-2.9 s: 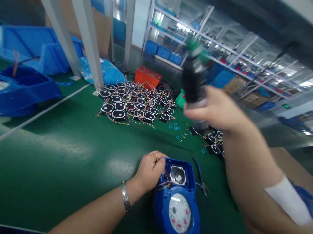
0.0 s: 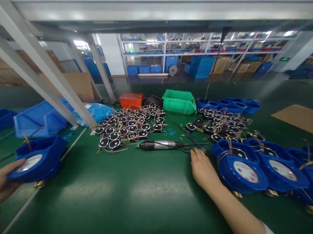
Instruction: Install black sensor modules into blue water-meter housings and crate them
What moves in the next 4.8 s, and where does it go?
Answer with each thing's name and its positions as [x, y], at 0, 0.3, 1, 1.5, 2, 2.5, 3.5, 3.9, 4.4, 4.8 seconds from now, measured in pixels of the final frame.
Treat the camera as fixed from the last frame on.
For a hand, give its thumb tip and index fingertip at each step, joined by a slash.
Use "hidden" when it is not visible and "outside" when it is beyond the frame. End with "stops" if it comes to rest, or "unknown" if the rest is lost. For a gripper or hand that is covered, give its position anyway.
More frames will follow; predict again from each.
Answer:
blue-handled cutting pliers: [197, 146] [196, 160] [185, 192] [194, 179] [210, 163] [173, 165] [175, 164] [209, 147] [188, 156] [191, 159]
blue water-meter housing: hidden [44, 170] [148, 196] [176, 202] [178, 203] [181, 205] [181, 207] [180, 207] [179, 201] [178, 199]
right hand: [196, 161]/[192, 151] [194, 168]/[188, 169] [183, 197]/[185, 172] [192, 190]/[188, 173] [221, 170]/[221, 137] [180, 172]/[174, 146] [177, 172]/[173, 148] [215, 151]/[221, 124] [188, 167]/[182, 154] [188, 168]/[184, 152]

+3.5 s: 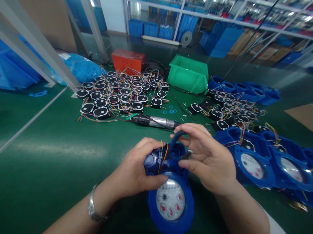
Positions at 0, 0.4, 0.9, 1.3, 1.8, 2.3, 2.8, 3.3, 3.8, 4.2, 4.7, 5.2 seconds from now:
blue-handled cutting pliers: [177, 150] [245, 136] [187, 139] [190, 143] [195, 149] [201, 157] stops
blue water-meter housing: [169, 189] [168, 187] [169, 183] [168, 181] [168, 181] [166, 183] [166, 184] [165, 186] [164, 188] stops
black sensor module with wires: [101, 112] [101, 112] [101, 112] [101, 112] [103, 114] [104, 115] [94, 125] [179, 157] [180, 161] [178, 161] [176, 161] [176, 162]
left hand: [165, 177]/[168, 146] [164, 179]/[166, 145] [156, 170]/[149, 130] [95, 114]/[88, 112] [102, 121]/[100, 121] [102, 119]/[101, 121] [90, 134]/[88, 138] [173, 170]/[172, 176] [174, 172]/[174, 179] [172, 172]/[168, 184] [164, 172]/[165, 184] [174, 178]/[171, 176]
right hand: [177, 160]/[180, 128] [274, 146]/[303, 96] [184, 150]/[181, 136] [185, 151]/[184, 134] [188, 143]/[185, 134] [156, 165]/[163, 158] [184, 190]/[172, 185] [188, 193]/[180, 192] [188, 193]/[180, 190] [189, 195]/[180, 191] [190, 196]/[183, 193] [192, 197]/[186, 194]

